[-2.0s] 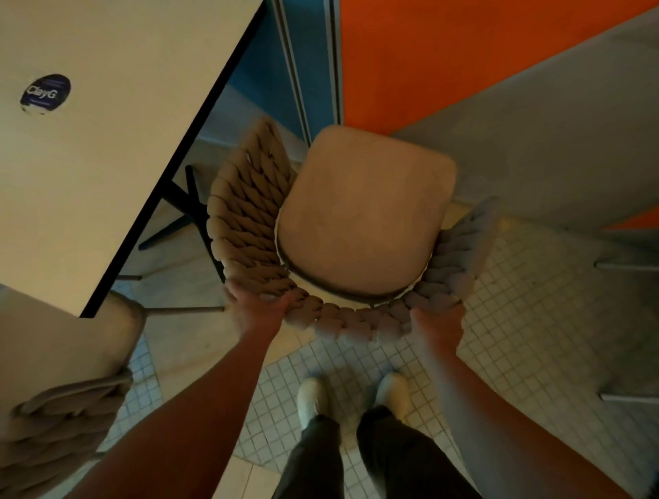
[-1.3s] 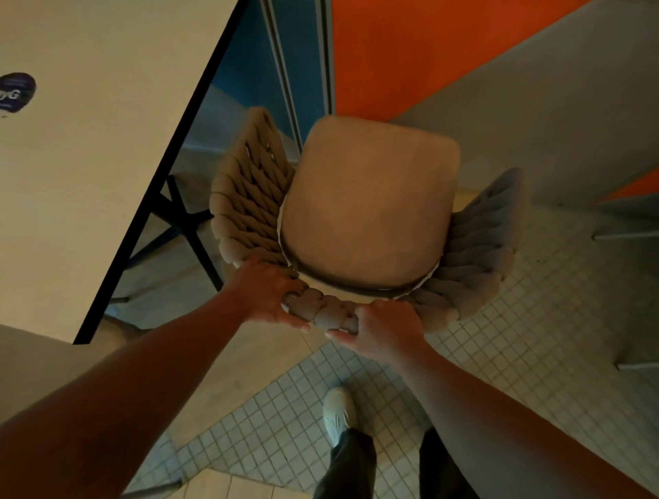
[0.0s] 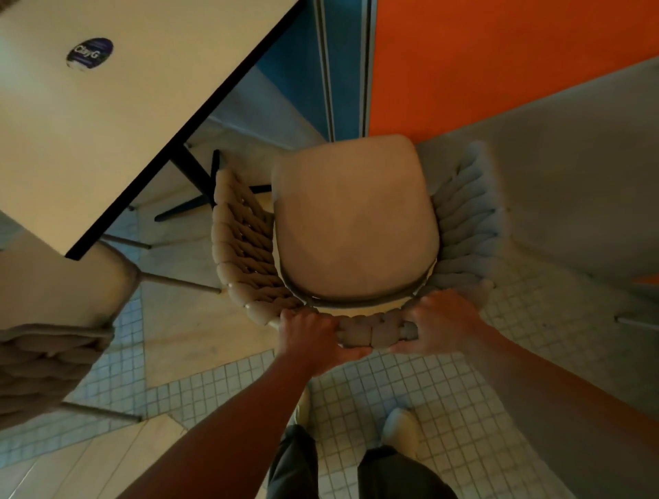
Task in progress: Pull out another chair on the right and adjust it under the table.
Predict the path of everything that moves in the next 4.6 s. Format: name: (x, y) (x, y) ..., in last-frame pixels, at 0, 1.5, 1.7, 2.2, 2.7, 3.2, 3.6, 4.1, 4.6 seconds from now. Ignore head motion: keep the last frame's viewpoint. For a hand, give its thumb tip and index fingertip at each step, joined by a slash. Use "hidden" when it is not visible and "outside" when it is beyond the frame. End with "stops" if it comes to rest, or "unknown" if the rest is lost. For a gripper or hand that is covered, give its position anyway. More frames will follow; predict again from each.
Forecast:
beige woven-back armchair: (356, 237) (361, 237) (363, 234) (364, 233) (371, 227) (367, 227) (373, 224) (375, 218) (377, 211)
left hand: (369, 349)/(339, 324) (306, 314)/(303, 317) (306, 318)/(299, 322) (349, 324)/(343, 328) (369, 323)/(368, 344) (397, 343)/(375, 325) (431, 336)/(381, 313) (429, 322)/(386, 306) (457, 293)/(415, 297)
right hand: (386, 350)/(393, 316) (408, 322)/(407, 319) (411, 320)/(410, 316) (441, 295)/(437, 298) (461, 274)/(461, 278) (462, 312)/(443, 285) (481, 284)/(456, 275) (475, 270)/(450, 273) (485, 232)/(466, 239)

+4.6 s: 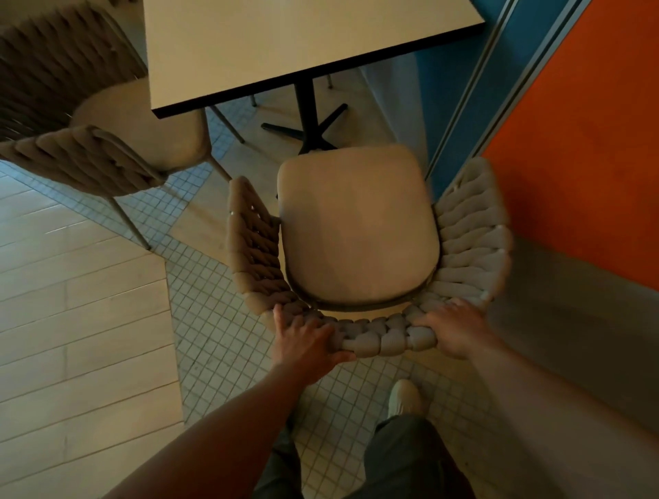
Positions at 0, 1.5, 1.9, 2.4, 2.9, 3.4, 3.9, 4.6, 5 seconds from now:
beige woven-back armchair: (364, 245) (380, 234) (406, 228) (410, 226) (410, 226) (418, 225) (417, 222) stops
left hand: (354, 353)/(333, 329) (321, 318)/(288, 301) (359, 316)/(321, 301) (371, 313)/(343, 312) (380, 310)/(355, 310) (377, 310)/(345, 305) (367, 288)/(339, 293) (361, 281)/(338, 301) (356, 281)/(342, 302)
right hand: (430, 334)/(413, 326) (449, 302)/(455, 293) (486, 291)/(493, 282) (492, 275)/(498, 274) (501, 276)/(509, 274) (506, 270)/(512, 269) (506, 247)/(505, 264) (503, 252)/(507, 256) (508, 245)/(513, 247)

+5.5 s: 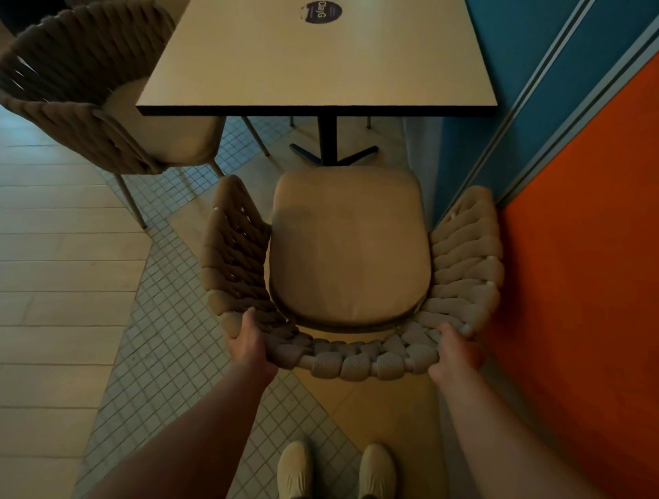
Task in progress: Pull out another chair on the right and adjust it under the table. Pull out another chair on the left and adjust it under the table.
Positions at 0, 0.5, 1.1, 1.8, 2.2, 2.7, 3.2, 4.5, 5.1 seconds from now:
beige woven-back armchair: (350, 265) (354, 255) (357, 243) (361, 218) (364, 230) (360, 235) (363, 237) (354, 235) (354, 235)
left hand: (255, 306)/(253, 316) (276, 296)/(255, 303) (288, 288)/(264, 287) (304, 244)/(280, 251) (302, 270)/(275, 264) (297, 276)/(277, 272) (296, 278)/(271, 270) (317, 388)/(306, 354) (96, 372)/(110, 345)
right hand: (434, 327)/(443, 325) (436, 306)/(444, 306) (438, 287)/(448, 285) (441, 248)/(451, 250) (446, 264)/(455, 264) (445, 273)/(455, 270) (446, 278)/(460, 280) (365, 352)/(374, 328) (160, 330)/(194, 308)

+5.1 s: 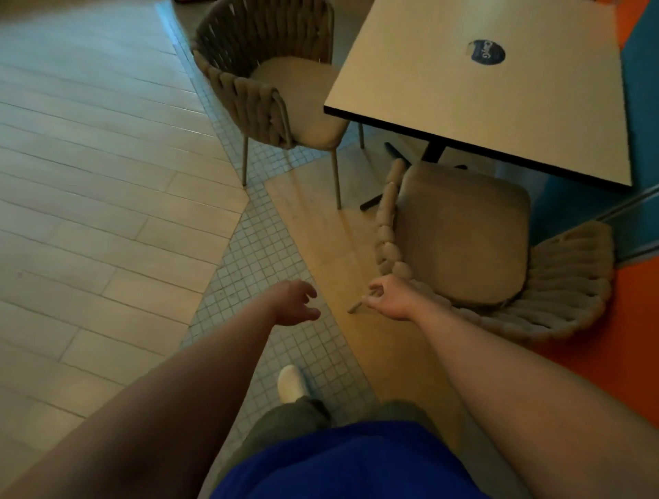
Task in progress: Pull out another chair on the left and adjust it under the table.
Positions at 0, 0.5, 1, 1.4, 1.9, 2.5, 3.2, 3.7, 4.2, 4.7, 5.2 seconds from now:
beige woven-back armchair: (280, 87) (280, 87) (280, 87) (280, 87) (280, 87) (280, 87) (277, 82) (288, 93) (307, 99) (315, 101) (316, 104)
left hand: (320, 313)/(314, 295) (214, 225)/(218, 215) (148, 113)/(157, 113) (125, 55)/(139, 56) (144, 8)/(159, 14) outside/(197, 12) (223, 7)/(234, 17) (235, 20)/(247, 28) (252, 28)/(263, 36) (263, 29)/(273, 38) (289, 14)/(298, 14)
right hand: (361, 297)/(370, 286) (252, 216)/(269, 210) (181, 116)/(203, 120) (155, 64)/(178, 76) (155, 25)/(171, 46) (183, 11)/(187, 37) (209, 28)/(209, 42) (222, 40)/(223, 51) (242, 47)/(243, 58) (250, 49)/(250, 65) (253, 70)/(249, 86)

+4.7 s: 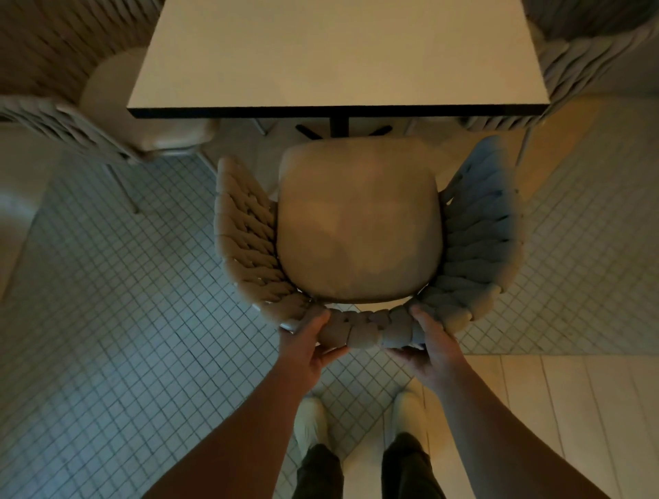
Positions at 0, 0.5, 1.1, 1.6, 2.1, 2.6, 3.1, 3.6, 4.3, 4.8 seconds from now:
left hand: (332, 315)/(314, 307) (266, 283)/(244, 276) (270, 273)/(248, 258) (275, 272)/(257, 259) (298, 285)/(280, 260) (339, 324)/(311, 303) (344, 327)/(322, 296) (335, 336)/(313, 300) (329, 342)/(312, 301) (323, 348)/(314, 302)
right hand: (409, 310)/(415, 316) (460, 281)/(481, 286) (464, 280)/(483, 281) (485, 274)/(492, 274) (466, 270)/(482, 259) (405, 316)/(430, 306) (412, 320)/(434, 309) (401, 322)/(437, 323) (397, 330)/(425, 324) (390, 347)/(412, 325)

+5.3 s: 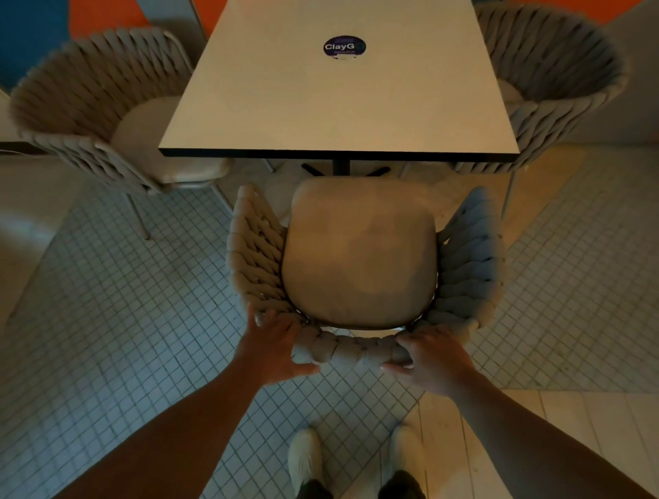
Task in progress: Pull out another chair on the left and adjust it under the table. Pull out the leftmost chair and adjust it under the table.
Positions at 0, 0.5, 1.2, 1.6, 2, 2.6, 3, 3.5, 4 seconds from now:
beige woven-back armchair: (361, 265) (360, 244) stops
left hand: (322, 369)/(304, 329) (340, 413)/(326, 372) (272, 443)/(260, 404) (91, 495)/(89, 467) outside outside outside outside outside
right hand: (382, 365)/(402, 349) (383, 388)/(395, 357) (310, 413)/(318, 367) (131, 432)/(171, 381) outside/(47, 341) outside outside outside outside/(12, 85)

